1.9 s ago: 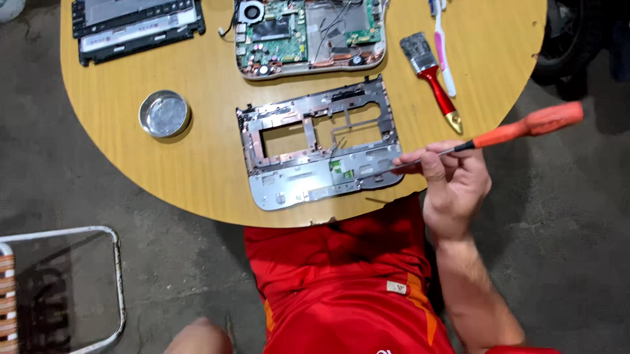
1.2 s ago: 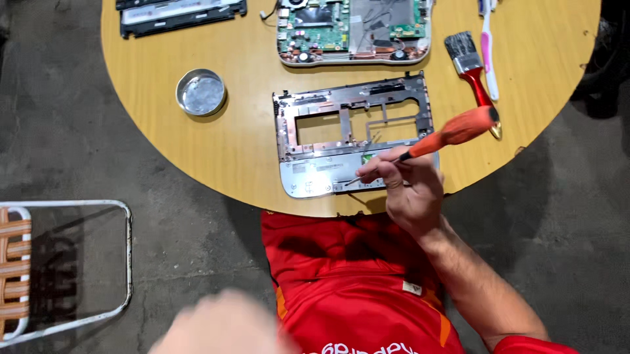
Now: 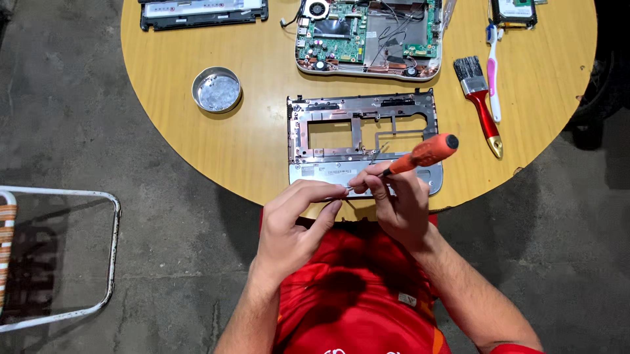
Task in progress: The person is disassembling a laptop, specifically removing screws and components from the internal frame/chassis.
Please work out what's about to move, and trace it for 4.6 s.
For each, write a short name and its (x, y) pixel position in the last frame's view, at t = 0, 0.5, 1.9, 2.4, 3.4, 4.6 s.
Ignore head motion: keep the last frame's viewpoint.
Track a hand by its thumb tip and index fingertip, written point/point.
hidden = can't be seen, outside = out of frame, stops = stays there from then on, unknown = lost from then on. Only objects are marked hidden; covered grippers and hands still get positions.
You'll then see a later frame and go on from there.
orange-handled screwdriver: (402, 164) (369, 162) (363, 164) (425, 131) (454, 139) (454, 166)
left hand: (339, 201)/(345, 190) (366, 177)/(371, 137) (366, 183)/(365, 176) (354, 187)/(342, 163) (331, 192)/(329, 189) (344, 207)/(341, 200)
right hand: (368, 178)/(368, 171) (359, 186)/(352, 184) (350, 185)/(348, 185) (371, 170)/(373, 168) (395, 161)/(398, 157) (389, 186)/(395, 181)

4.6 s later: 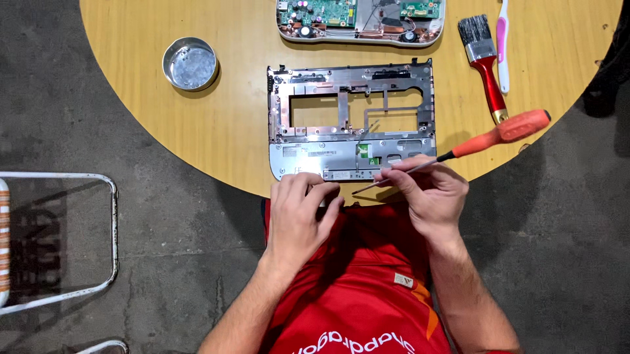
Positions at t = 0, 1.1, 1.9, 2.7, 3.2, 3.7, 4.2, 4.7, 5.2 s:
orange-handled screwdriver: (459, 151) (457, 162) (465, 159) (536, 130) (566, 114) (480, 103) (452, 109) (457, 118) (457, 118)
left hand: (338, 196)/(335, 189) (329, 189)/(331, 181) (346, 189)/(343, 177) (369, 141)/(372, 139) (343, 142)/(340, 124) (337, 162)/(365, 140) (333, 179)/(331, 162) (341, 178)/(337, 174) (343, 178)/(337, 173)
right hand: (386, 173)/(393, 167) (386, 178)/(391, 172) (390, 172)/(397, 167) (458, 139)/(466, 138) (489, 130)/(500, 120) (458, 146)/(481, 113) (447, 135)/(454, 129) (379, 179)/(382, 170) (377, 176)/(381, 171)

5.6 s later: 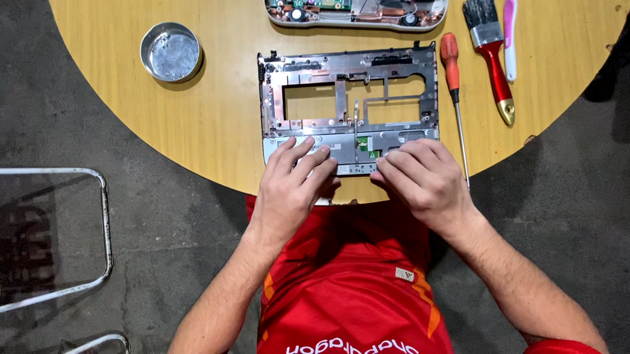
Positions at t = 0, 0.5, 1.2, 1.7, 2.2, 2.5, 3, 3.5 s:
laptop palmrest frame: (349, 112) (350, 112) (349, 112) (350, 111) (350, 113) (350, 112) (352, 138) (350, 137)
left hand: (339, 172)/(334, 163) (336, 168)/(334, 164) (345, 161)/(335, 156) (342, 160)/(335, 154) (344, 160)/(339, 154) (343, 184)/(344, 164) (345, 208)/(350, 187) (344, 203)/(348, 186)
right hand: (372, 168)/(377, 163) (369, 167)/(377, 163) (373, 167)/(376, 158) (370, 160)/(373, 157) (369, 163)/(373, 159) (370, 177)/(374, 169) (373, 208)/(369, 193) (370, 167)/(367, 168)

